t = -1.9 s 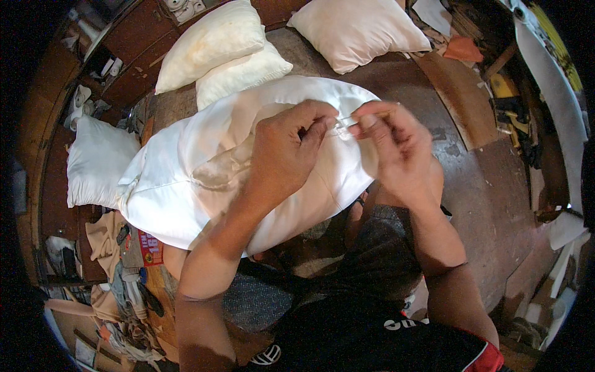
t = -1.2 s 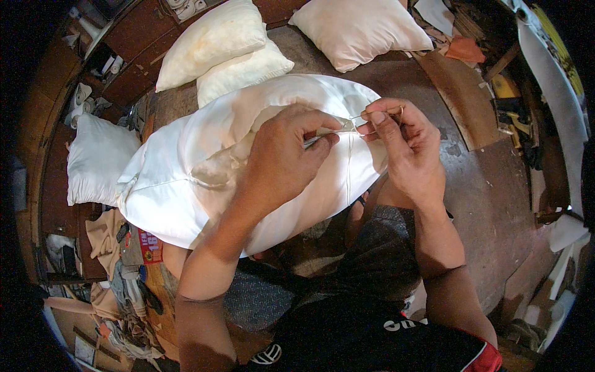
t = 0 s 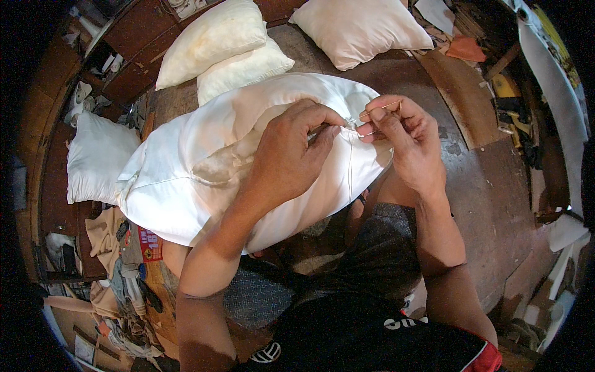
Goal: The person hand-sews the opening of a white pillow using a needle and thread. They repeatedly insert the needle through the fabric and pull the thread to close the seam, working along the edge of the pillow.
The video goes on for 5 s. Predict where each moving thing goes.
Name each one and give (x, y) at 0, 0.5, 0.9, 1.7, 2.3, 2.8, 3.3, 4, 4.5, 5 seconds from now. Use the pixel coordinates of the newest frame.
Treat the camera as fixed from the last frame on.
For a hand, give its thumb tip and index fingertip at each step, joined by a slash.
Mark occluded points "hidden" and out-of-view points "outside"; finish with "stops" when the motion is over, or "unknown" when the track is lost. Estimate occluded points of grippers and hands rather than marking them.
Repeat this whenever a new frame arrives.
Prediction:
curved needle with thread: (355, 121) (352, 123) (349, 121) (326, 123) (60, 241) (69, 296) (264, 256) (353, 95) (347, 96) (341, 99)
left hand: (335, 129)/(336, 126) (336, 129)/(335, 125) (338, 132)/(334, 126) (313, 134)/(312, 131) (62, 249)/(63, 246) (76, 297)/(78, 298) (250, 244)/(238, 241) (318, 108)/(321, 88) (316, 114)/(325, 101) (316, 124)/(321, 102)
right hand: (376, 109)/(367, 110) (369, 116)/(359, 115) (373, 112)/(359, 109) (377, 129)/(367, 109) (401, 109)/(393, 97) (406, 105)/(400, 91) (302, 278)/(278, 255) (377, 96)/(367, 86) (369, 100)/(361, 92) (361, 104)/(355, 96)

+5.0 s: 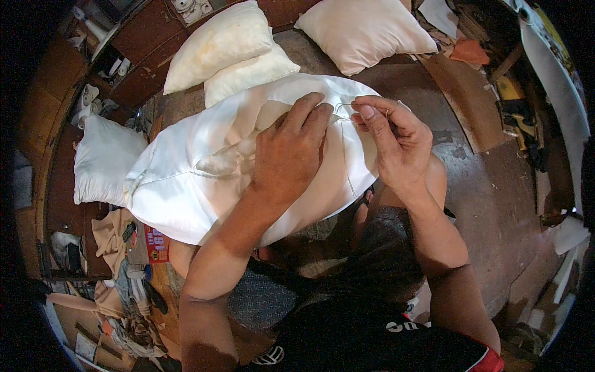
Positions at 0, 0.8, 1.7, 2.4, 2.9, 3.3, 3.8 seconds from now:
curved needle with thread: (344, 105) (343, 116) (347, 118) (337, 119) (339, 116) (344, 116) (334, 121)
left hand: (320, 129)/(325, 108) (318, 125)/(327, 111) (326, 137)/(318, 130) (320, 131)/(318, 127) (310, 129)/(315, 123) (321, 143)/(315, 133) (319, 141)/(314, 133)
right hand: (364, 110)/(358, 102) (360, 115)/(351, 112) (369, 104)/(357, 104) (361, 107)/(348, 108) (367, 99)/(352, 103) (370, 97)/(355, 98) (359, 110)/(350, 107)

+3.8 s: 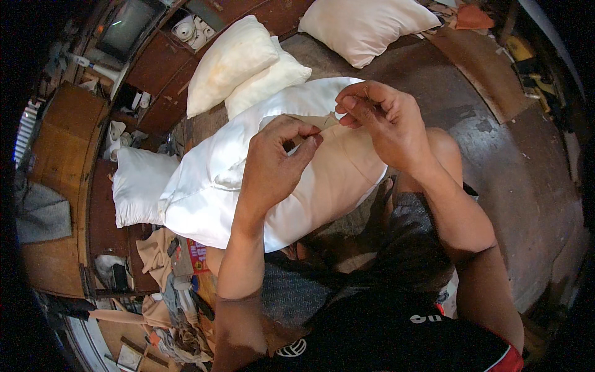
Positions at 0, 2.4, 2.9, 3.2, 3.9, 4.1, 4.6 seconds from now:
curved needle with thread: (327, 119) (315, 129) (138, 227) (124, 270) (146, 324) (141, 303) (226, 248)
left hand: (317, 140)/(313, 133) (305, 137)/(304, 135) (139, 234)/(140, 232) (126, 282)/(127, 276) (136, 319)/(136, 314) (134, 304)/(135, 299) (192, 265)/(183, 255)
right hand: (348, 103)/(341, 102) (363, 121)/(354, 110) (380, 99)/(380, 92) (377, 95)/(377, 90) (380, 92)/(379, 85) (389, 94)/(382, 81) (259, 259)/(232, 225)

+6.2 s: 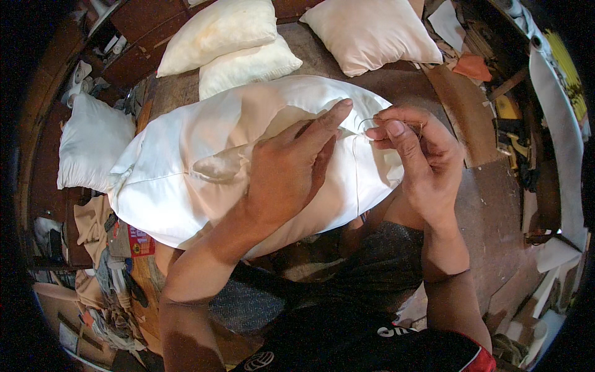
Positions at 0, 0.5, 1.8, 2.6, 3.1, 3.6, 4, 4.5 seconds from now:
curved needle with thread: (365, 120) (357, 123) (365, 125) (360, 134) stops
left hand: (330, 136)/(346, 113) (330, 138)/(345, 118) (338, 154)/(335, 145) (335, 148)/(336, 143) (337, 145)/(334, 140) (340, 145)/(338, 140) (339, 145)/(338, 140) (343, 139)/(341, 136)
right hand: (392, 125)/(382, 117) (382, 131)/(375, 123) (390, 121)/(379, 117) (384, 125)/(374, 124) (382, 126)/(371, 126) (385, 121)/(371, 119) (386, 120)/(372, 118) (385, 113)/(370, 118)

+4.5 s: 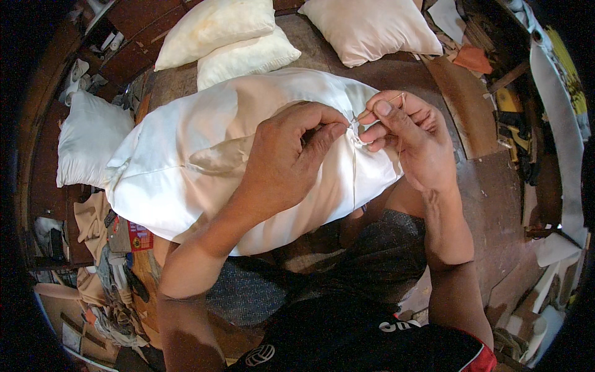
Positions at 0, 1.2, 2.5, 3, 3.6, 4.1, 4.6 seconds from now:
white satin pillow with open seam: (251, 162) (248, 163) (253, 160) (257, 160) (260, 147) (252, 149) (242, 156)
curved needle with thread: (355, 121) (351, 125) (328, 125) (265, 159) (99, 155) (73, 234) hidden
left hand: (340, 127)/(337, 125) (329, 141)/(328, 133) (313, 136)/(315, 135) (249, 167)/(251, 163) (87, 166)/(85, 161) (73, 242)/(74, 236) (286, 204)/(262, 193)
right hand: (383, 101)/(368, 106) (382, 103)/(365, 108) (391, 119)/(370, 88) (392, 118)/(369, 91) (409, 103)/(403, 94) (400, 94)/(396, 86) (403, 96)/(398, 86)

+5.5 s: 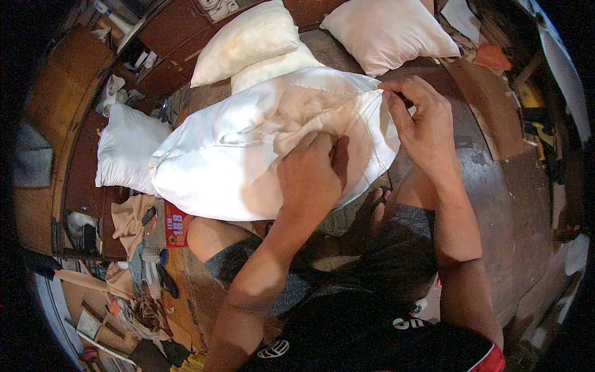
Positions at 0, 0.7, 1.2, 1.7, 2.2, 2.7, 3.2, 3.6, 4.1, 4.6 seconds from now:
curved needle with thread: hidden (227, 271) (240, 313) (360, 296) (469, 179) (381, 66) (348, 97) (345, 102) (340, 104) (339, 105)
left hand: (343, 142)/(331, 148) (99, 252)/(107, 253) (190, 286)/(190, 252) (174, 228)/(180, 189) (160, 281)/(158, 253) (290, 143)/(300, 119) (323, 118)/(330, 104) (320, 118)/(324, 106) stops
right hand: (394, 95)/(391, 89) (402, 92)/(400, 86) (345, 239)/(339, 221) (376, 296)/(365, 291) (491, 184)/(488, 175) (416, 69)/(399, 52) (380, 95)/(371, 91) (372, 102)/(365, 99) (364, 109)/(358, 103) (361, 110)/(356, 105)

